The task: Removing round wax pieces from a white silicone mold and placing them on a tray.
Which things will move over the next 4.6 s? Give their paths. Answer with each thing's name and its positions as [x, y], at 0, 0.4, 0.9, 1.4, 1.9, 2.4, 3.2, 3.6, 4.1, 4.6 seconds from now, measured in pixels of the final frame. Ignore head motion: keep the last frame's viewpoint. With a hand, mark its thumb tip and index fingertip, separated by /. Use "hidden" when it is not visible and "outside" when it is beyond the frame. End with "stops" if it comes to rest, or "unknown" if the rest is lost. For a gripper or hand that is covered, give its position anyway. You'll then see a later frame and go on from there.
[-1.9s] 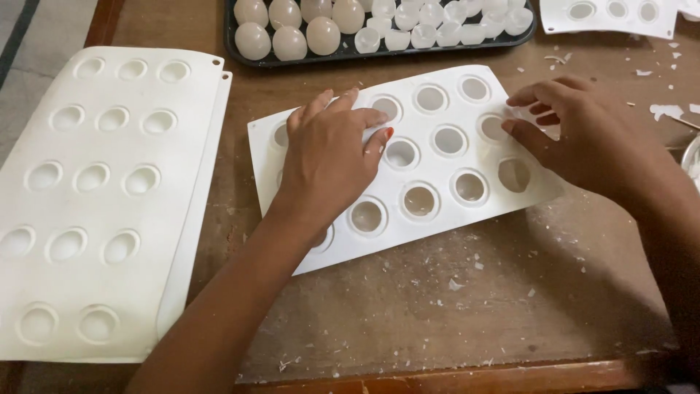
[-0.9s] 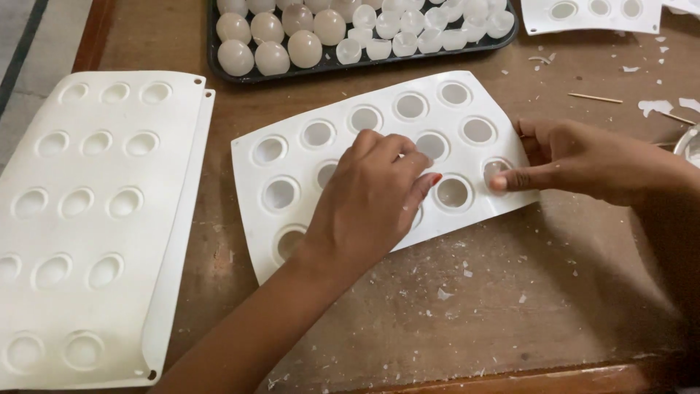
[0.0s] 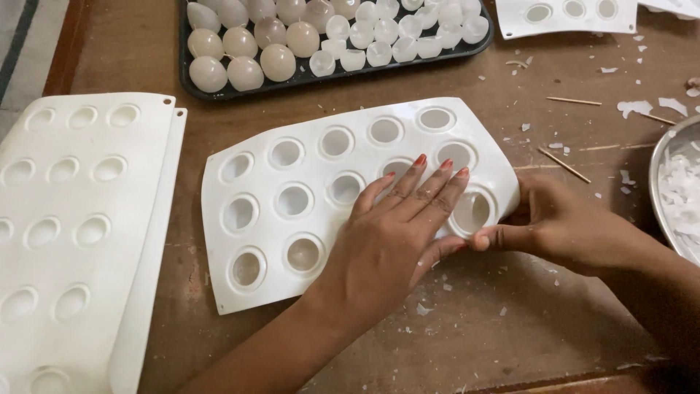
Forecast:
round translucent wax piece: [471, 210] [472, 210] [464, 208] [465, 214] [463, 217] [462, 216] [460, 230] [459, 243] [460, 256] [466, 261]
left hand: [461, 247]/[461, 172] [455, 242]/[453, 167] [453, 245]/[448, 172] [447, 241]/[453, 175] [446, 240]/[446, 180] [445, 234]/[443, 182] [423, 225]/[445, 192] [431, 219]/[441, 200] [432, 221]/[442, 207] [438, 224]/[440, 214]
right hand: [471, 245]/[470, 213] [473, 253]/[461, 231] [478, 262]/[478, 202] [461, 254]/[463, 201] [461, 251]/[461, 190] [471, 236]/[457, 208] [470, 243]/[456, 223] [487, 253]/[471, 232] [495, 260]/[479, 243] [502, 269]/[476, 223]

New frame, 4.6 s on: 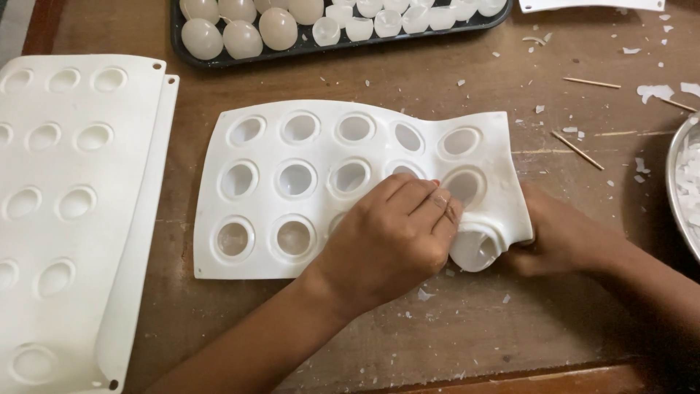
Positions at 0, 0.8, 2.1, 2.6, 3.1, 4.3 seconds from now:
white silicone mold with open round cavities: [352, 177] [343, 177] [329, 181] stops
round translucent wax piece: [474, 248] [475, 203] [472, 192] [468, 185] [462, 203] [502, 142]
left hand: [447, 210]/[449, 200] [425, 204]/[437, 189] [413, 206]/[433, 187] [404, 204]/[425, 186] [415, 215]/[426, 174] [433, 208]/[437, 156]
right hand: [505, 258]/[481, 211] [495, 252]/[488, 218] [484, 212]/[456, 176] [488, 192]/[451, 180] [455, 254]/[444, 182] [524, 148]/[488, 136]

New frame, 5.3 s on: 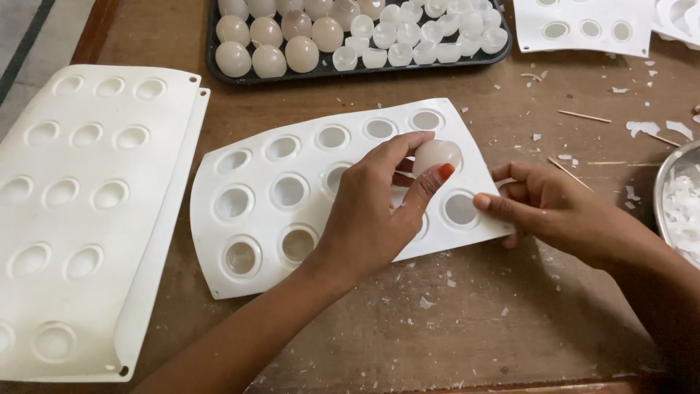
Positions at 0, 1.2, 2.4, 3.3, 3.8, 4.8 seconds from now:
white silicone mold with open round cavities: [342, 184] [356, 185] stops
round translucent wax piece: [436, 161] [454, 202] [451, 185] [458, 189] [477, 217] outside
left hand: [450, 172]/[429, 141] [450, 185]/[455, 166] [453, 177]/[459, 159] [453, 216]/[466, 152] [485, 243]/[449, 148] [467, 219]/[429, 146]
right hand: [483, 205]/[482, 202] [460, 237]/[458, 176] [482, 200]/[488, 181] [484, 214]/[494, 193] [494, 260]/[461, 186] outside

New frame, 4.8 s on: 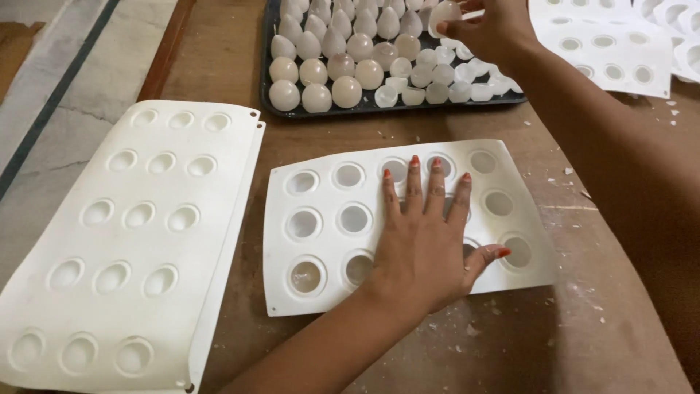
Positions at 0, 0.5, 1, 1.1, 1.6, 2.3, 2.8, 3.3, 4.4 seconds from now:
white silicone mold with open round cavities: [402, 216] [402, 216] [402, 216] [402, 216] [402, 216] [402, 216] [400, 208] [398, 201] [403, 200]
round translucent wax piece: [444, 20] [429, 26] [428, 29] [427, 30] [427, 30] hidden hidden hidden hidden
round translucent wax piece with chipped rim: hidden hidden hidden hidden hidden [468, 252] [468, 252] [470, 239] [478, 204]
left hand: [502, 245]/[462, 173] [505, 244]/[462, 169] [507, 243]/[461, 169] [506, 242]/[462, 169] [497, 239]/[459, 168] [413, 173]/[409, 164] [461, 298]/[450, 236] [430, 251]/[443, 227] [447, 217]/[463, 175]
right hand: [440, 25]/outside [428, 38]/[433, 18] [432, 31]/[425, 17] [435, 30]/[426, 18] [483, 67]/[476, 57] [510, 197]/[520, 172] [481, 306]/[467, 220] [487, 238]/[470, 214] [497, 222]/[487, 195]

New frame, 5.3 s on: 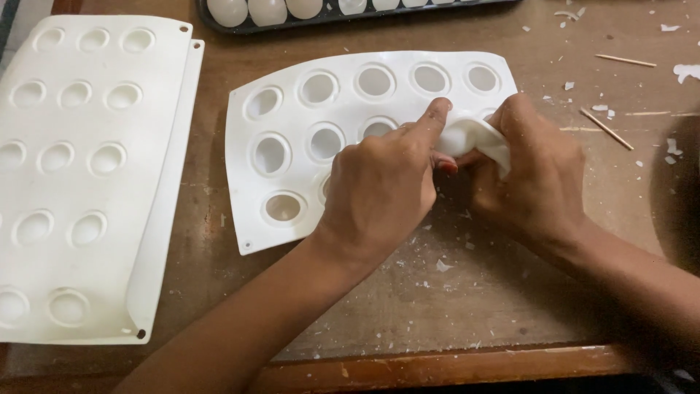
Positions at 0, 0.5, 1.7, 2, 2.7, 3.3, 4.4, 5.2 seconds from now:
white silicone mold with open round cavities: [374, 140] [377, 141] [389, 139] [386, 140] [384, 144] [386, 142] [409, 149] [411, 149]
round translucent wax piece with chipped rim: [457, 136] [454, 137] [477, 212] [476, 212] [486, 182] [600, 88] [603, 145] hidden
left hand: [425, 148]/[442, 100] [418, 149]/[443, 91] [472, 259]/[463, 142] [461, 254]/[488, 173] [457, 237]/[462, 164] [457, 233]/[474, 165] [456, 211]/[464, 204] [463, 247]/[449, 224]
right hand: [482, 144]/[494, 125] [467, 135]/[495, 148] [537, 130]/[560, 114] [523, 142]/[562, 91] [499, 204]/[468, 153] [616, 76]/[548, 107] [541, 178]/[566, 187] [584, 147]/[578, 159]

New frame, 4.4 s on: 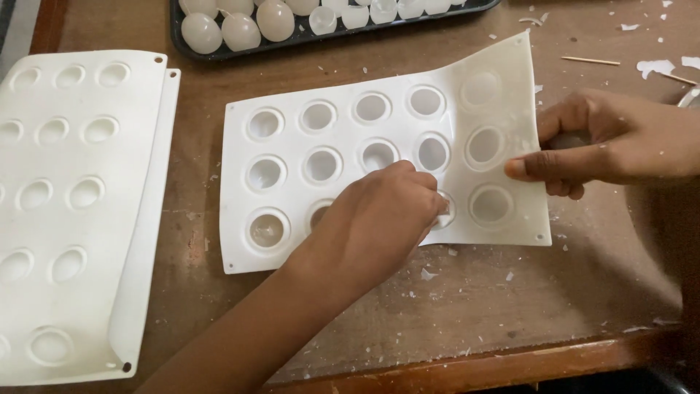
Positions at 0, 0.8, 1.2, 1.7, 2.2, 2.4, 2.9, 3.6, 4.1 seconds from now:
round translucent wax piece with chipped rim: [567, 143] hidden hidden hidden [575, 127] [554, 98] [339, 14] [319, 18] [315, 31]
left hand: [431, 215]/[440, 208] [440, 251]/[426, 229] [456, 245]/[458, 213] [447, 238]/[458, 208] [429, 237]/[453, 198] [461, 266]/[460, 199] [460, 259]/[465, 202] [466, 258]/[480, 187] [454, 257]/[467, 197]
right hand: [512, 178]/[538, 185] [551, 146]/[548, 156] [585, 121]/[564, 124] [545, 133]/[536, 139] [525, 161]/[545, 140] [539, 139]/[553, 107] [324, 43]/[321, 5] outside [315, 21]/[315, 1]

